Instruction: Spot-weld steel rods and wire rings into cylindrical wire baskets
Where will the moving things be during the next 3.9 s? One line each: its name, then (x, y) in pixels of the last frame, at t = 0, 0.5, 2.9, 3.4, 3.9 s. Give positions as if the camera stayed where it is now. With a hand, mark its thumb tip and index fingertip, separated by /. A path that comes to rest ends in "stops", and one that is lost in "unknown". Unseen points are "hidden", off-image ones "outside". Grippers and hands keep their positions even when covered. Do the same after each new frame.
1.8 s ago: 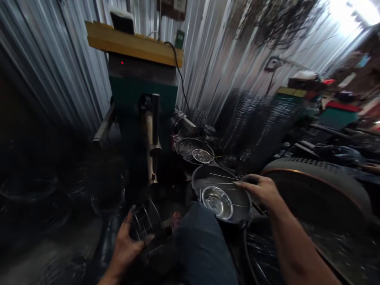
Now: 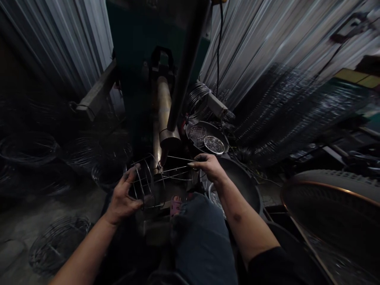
cylindrical wire basket frame: (147, 184) (147, 180) (149, 180) (149, 177) (151, 175)
left hand: (150, 194)/(138, 165) (151, 189)/(140, 161) (150, 189)/(136, 162) (151, 185)/(137, 159) (152, 181)/(138, 156)
right hand: (188, 165)/(194, 163) (189, 161)/(194, 159) (194, 170)/(198, 170) (187, 165)/(191, 165) (186, 160)/(190, 161)

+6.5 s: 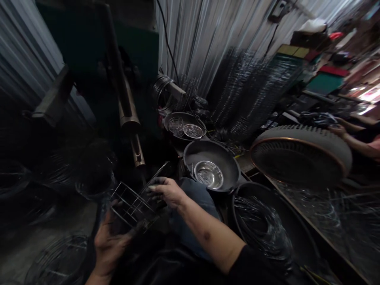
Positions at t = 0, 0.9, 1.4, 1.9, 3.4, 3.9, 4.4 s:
cylindrical wire basket frame: (132, 207) (139, 186) (136, 179) (132, 168) (127, 164) (130, 164) (132, 169)
bunch of curved steel rods: (158, 174) (160, 164) (159, 155) (154, 148) (150, 142) stops
right hand: (150, 188)/(152, 185) (155, 158)/(161, 161) (150, 150)/(156, 155) (146, 140)/(152, 146) (144, 142)/(150, 145) (142, 140)/(148, 143) (142, 144)/(147, 145)

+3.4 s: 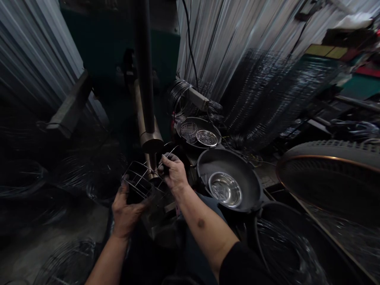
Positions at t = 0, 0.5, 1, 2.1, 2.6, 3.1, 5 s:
cylindrical wire basket frame: (141, 180) (144, 179) (145, 184) (152, 278) (176, 280) (171, 263) (166, 254)
right hand: (161, 155)/(166, 157) (158, 152)/(164, 155) (158, 157)/(163, 157) (173, 216)/(163, 212) (169, 188)/(161, 187) (163, 172)/(161, 173) (165, 169)/(158, 168)

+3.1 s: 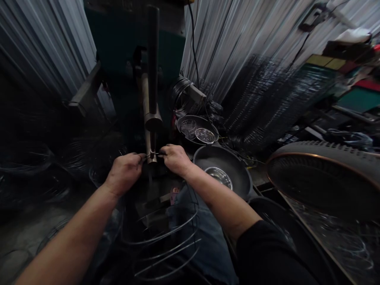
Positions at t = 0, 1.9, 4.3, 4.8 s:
cylindrical wire basket frame: (161, 226) (158, 219) hidden (140, 201)
left hand: (144, 159)/(148, 157) (138, 161)/(136, 157) unknown

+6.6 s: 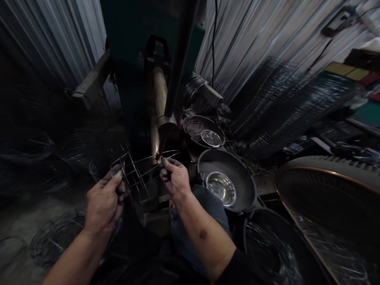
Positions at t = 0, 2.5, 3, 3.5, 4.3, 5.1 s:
cylindrical wire basket frame: (132, 177) hidden hidden (150, 202) (134, 215) (154, 221)
small metal clip: hidden hidden hidden (229, 198) (195, 199) (165, 204)
right hand: (161, 158)/(166, 161) (202, 170)/(202, 172) (213, 184)/(215, 185) (231, 197)/(229, 196) (198, 202)/(198, 202) (166, 204)/(166, 204)

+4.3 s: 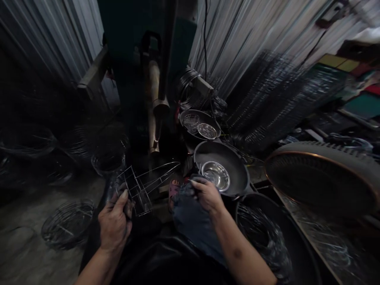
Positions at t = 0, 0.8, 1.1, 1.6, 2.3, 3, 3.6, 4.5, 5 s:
cylindrical wire basket frame: (135, 192) (153, 197) (160, 193) (148, 178) (140, 163) (137, 157) (135, 159) (134, 163) (136, 164)
small metal clip: (189, 180) (162, 182) (169, 180) (167, 166) (163, 158) (157, 147) (156, 145) hidden hidden
left hand: (128, 190)/(128, 196) (151, 200)/(140, 180) (160, 190)/(159, 180) (156, 175)/(155, 164) (153, 164)/(153, 155) (151, 152)/(150, 149) (150, 150)/(148, 151) (148, 146)/(145, 148) (148, 145)/(147, 147)
right hand: (191, 182)/(192, 183) (162, 182)/(163, 183) (170, 179)/(171, 181) (168, 168)/(169, 168) (163, 159)/(165, 159) (157, 147)/(160, 146) (157, 146)/(159, 146) (139, 175)/(138, 175) (139, 174)/(139, 174)

